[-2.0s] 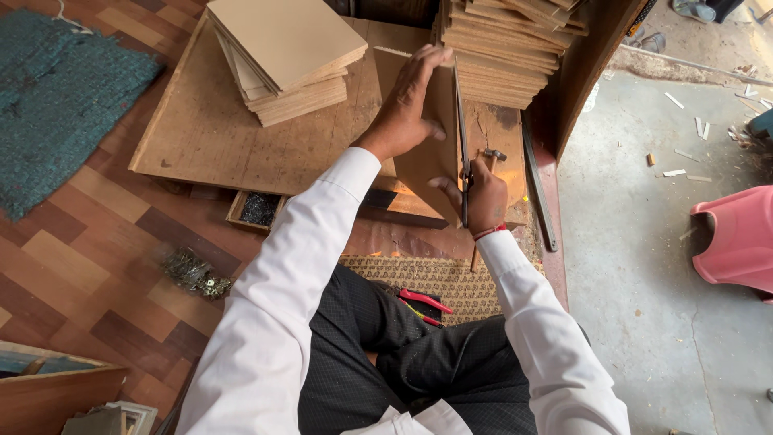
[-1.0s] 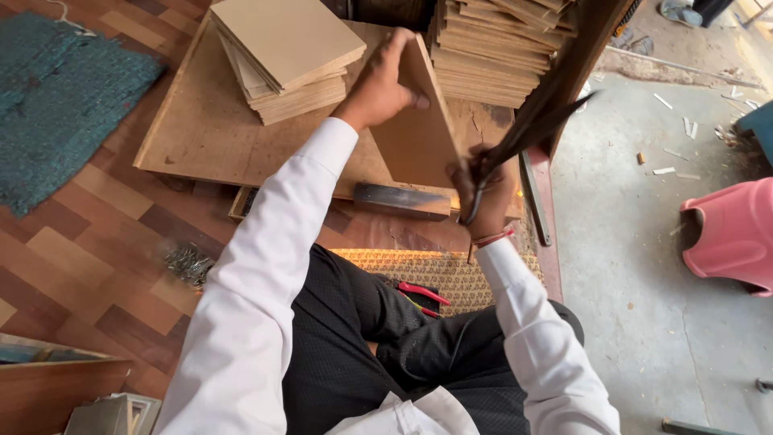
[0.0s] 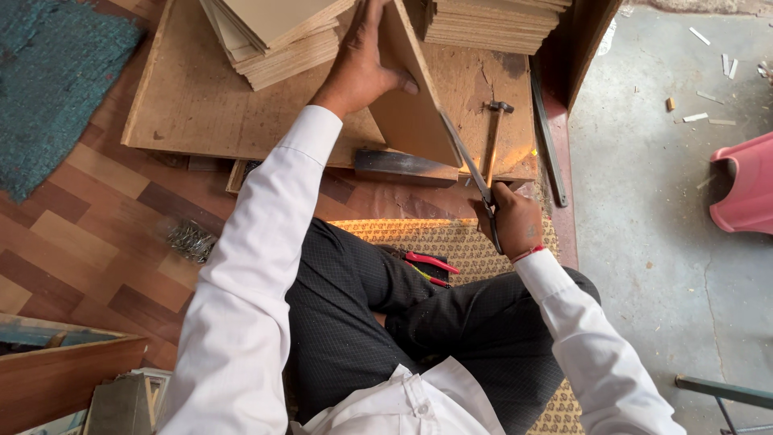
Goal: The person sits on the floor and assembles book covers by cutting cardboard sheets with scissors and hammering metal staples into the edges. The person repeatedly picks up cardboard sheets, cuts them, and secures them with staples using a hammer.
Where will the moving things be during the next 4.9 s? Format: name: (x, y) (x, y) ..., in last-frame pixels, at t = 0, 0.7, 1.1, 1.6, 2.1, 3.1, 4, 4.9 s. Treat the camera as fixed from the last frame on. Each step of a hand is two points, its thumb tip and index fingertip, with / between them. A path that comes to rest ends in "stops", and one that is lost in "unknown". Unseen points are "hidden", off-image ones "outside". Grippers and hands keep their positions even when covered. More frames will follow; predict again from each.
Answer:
brown cardboard sheet: (413, 99) (417, 110) (413, 113) (418, 122) (433, 122) (408, 87) (411, 94) (417, 95)
large metal shears: (478, 181) (472, 159) (460, 135) (461, 110) (548, 80) (488, 182) (469, 163) (461, 127)
left hand: (412, 90)/outside (428, 101)/(416, 18) (426, 108)/(417, 27) (438, 117)/(428, 29) (455, 124)/(431, 43) (405, 60)/outside (410, 65)/outside (420, 75)/outside
right hand: (465, 201)/(490, 199) (448, 188)/(484, 177) (429, 180)/(476, 153) (433, 166)/(480, 133) (470, 131)/(496, 107) (460, 208)/(490, 188) (452, 194)/(485, 171) (432, 166)/(472, 150)

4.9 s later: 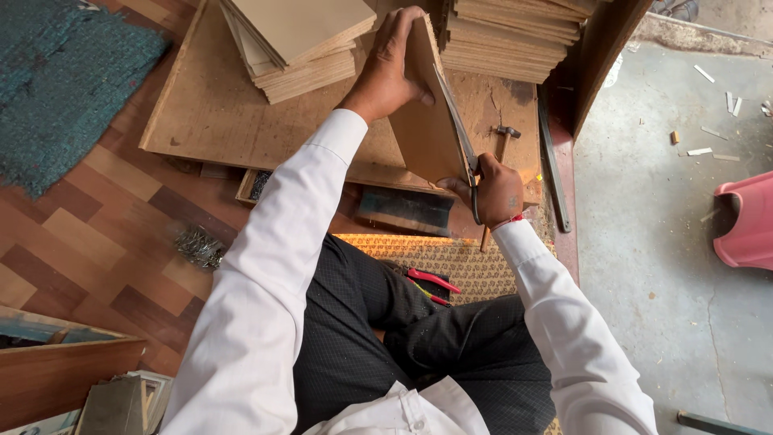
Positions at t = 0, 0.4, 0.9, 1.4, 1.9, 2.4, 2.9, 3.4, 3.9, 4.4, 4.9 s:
brown cardboard sheet: (428, 118) (428, 122) (433, 128) (434, 134) (441, 124) (461, 136) (469, 154) (476, 135) (494, 151) (523, 170) (513, 159)
large metal shears: (469, 151) (465, 134) (469, 115) (475, 127) (599, 218) (598, 263) (597, 309) (596, 355) stops
dark metal anvil block: (405, 211) (405, 211) (405, 211) (405, 211) (405, 211) (405, 211) (405, 211) (405, 211) (405, 211) (417, 209) (430, 222)
left hand: (431, 100)/(421, 14) (430, 101)/(428, 22) (445, 115)/(445, 31) (449, 116)/(448, 35) (453, 104)/(454, 46) (476, 109)/(491, 79) (425, 122)/(423, 114) (408, 92)/(411, 84) (395, 213)/(390, 202) (389, 235)/(391, 234) (412, 249)/(409, 218)
right hand: (438, 187)/(478, 173) (435, 173)/(478, 154) (437, 159)/(484, 143) (443, 169)/(489, 145) (574, 247)/(604, 248) (573, 348)/(583, 343) (571, 340)/(576, 332) (502, 216)/(522, 189) (519, 209)/(529, 204) (556, 208)/(537, 209) (550, 206)/(531, 204)

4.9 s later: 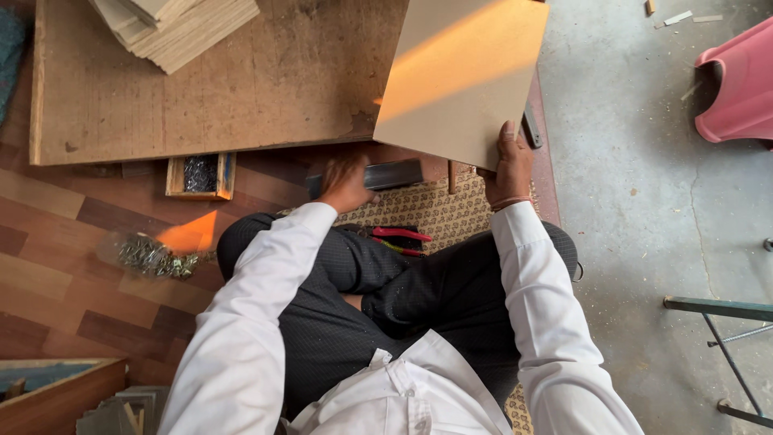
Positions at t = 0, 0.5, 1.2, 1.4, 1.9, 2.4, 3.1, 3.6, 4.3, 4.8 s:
brown cardboard sheet: (461, 75) (464, 79) (431, 92) (413, 87) (347, 73) (340, 74) (331, 78) stops
dark metal anvil block: (368, 178) (341, 134) (332, 127) (324, 140) stops
small metal hanger hook: hidden hidden hidden hidden hidden hidden hidden (190, 255) (339, 186) (373, 148)
left hand: (377, 199)/(367, 166) (346, 141)/(353, 125) (343, 138)/(340, 105) (342, 157)/(337, 113) (317, 137)/(310, 121) (312, 128)/(307, 120) (203, 231)/(199, 218) (214, 248)/(217, 245) (333, 183)/(343, 183) (211, 166)/(213, 161)
right hand: (512, 121)/(493, 122) (512, 121)/(498, 131) (495, 124)/(478, 137) (473, 116)/(465, 127) (402, 127)/(402, 113) (401, 131)/(402, 110) (416, 171)/(413, 160) (401, 184)/(401, 175) (344, 188)/(339, 177) (375, 146)/(374, 146)

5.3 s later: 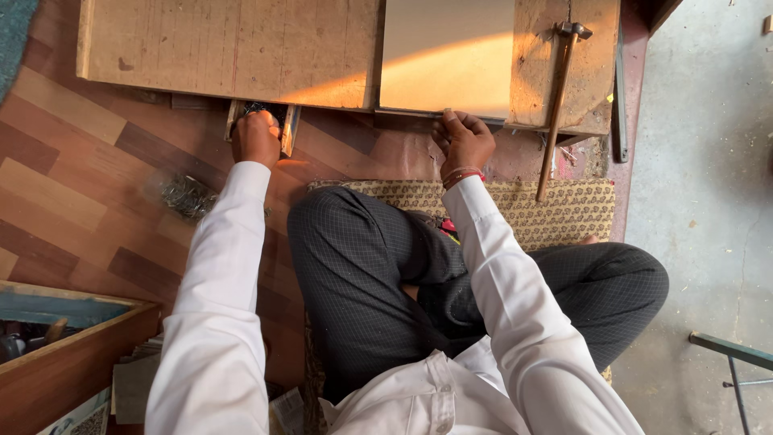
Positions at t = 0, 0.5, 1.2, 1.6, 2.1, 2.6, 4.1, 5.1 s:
wooden-handled hammer: (558, 97) (558, 97) (558, 97) (558, 97) (558, 97) (558, 97) (490, 131) (480, 142)
left hand: (273, 127)/(274, 125) (267, 125)/(269, 116) (253, 126)/(258, 119) (298, 109)/(299, 102) (443, 100)/(447, 99) stops
right hand: (451, 111)/(453, 113) (450, 107)/(458, 116) (450, 109)/(455, 113) (450, 108)/(457, 113) (450, 107)/(455, 114) (449, 110)/(452, 114) (497, 211)/(508, 188) (493, 215)/(503, 188)

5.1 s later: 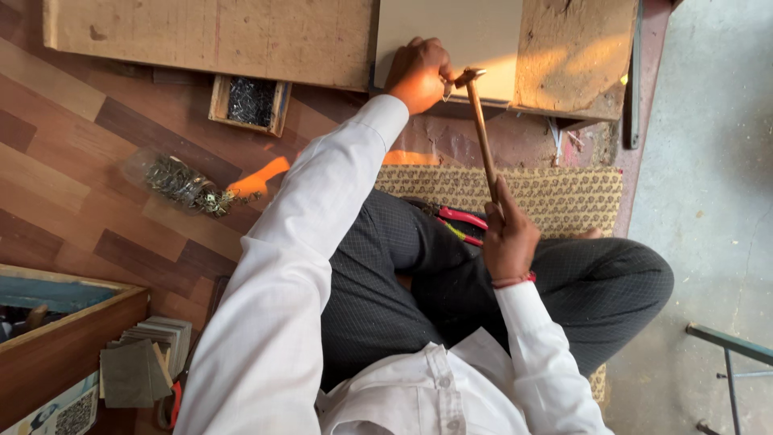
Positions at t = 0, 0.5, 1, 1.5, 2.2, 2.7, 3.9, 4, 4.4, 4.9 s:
wooden-handled hammer: (481, 127) (502, 108) (494, 115) (486, 122) (490, 134) (502, 85) (497, 78) stops
right hand: (491, 205)/(503, 176) (509, 203)/(525, 176) (507, 200)/(519, 172) (501, 199)/(514, 176) (492, 206)/(493, 189) (459, 108)/(464, 93) (461, 84)/(456, 79) stops

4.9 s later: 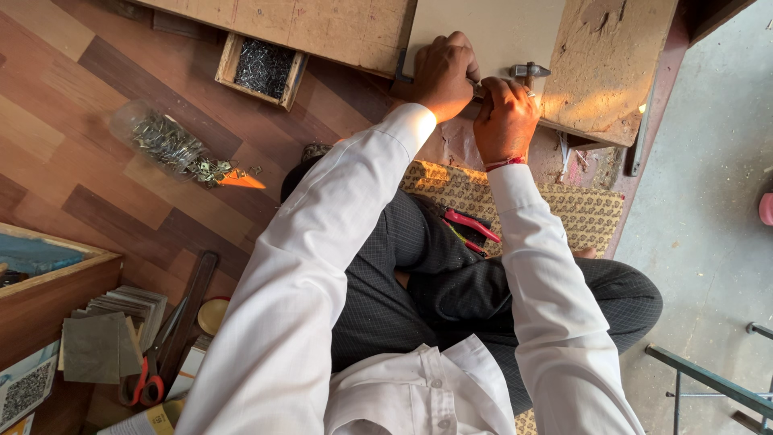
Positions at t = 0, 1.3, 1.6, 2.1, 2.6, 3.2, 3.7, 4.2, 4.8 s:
wooden-handled hammer: (528, 87) (526, 137) (504, 139) (504, 136) (509, 130) (503, 131) (530, 122) (508, 144) (503, 147)
left hand: (463, 81)/(471, 86) (471, 89)/(470, 88) (471, 87)/(469, 86) (471, 89)/(469, 83) (472, 92)/(466, 85) (459, 76)/(459, 77) (463, 79)/(463, 77) (470, 107)/(467, 90) (450, 73)/(450, 50)
right hand: (491, 90)/(486, 81) (512, 203)/(522, 184) (500, 200)/(517, 173) (502, 200)/(518, 172) (511, 198)/(525, 172) (503, 193)/(519, 167) (513, 194)/(533, 170) (493, 196)/(503, 173) (491, 192)/(482, 180)

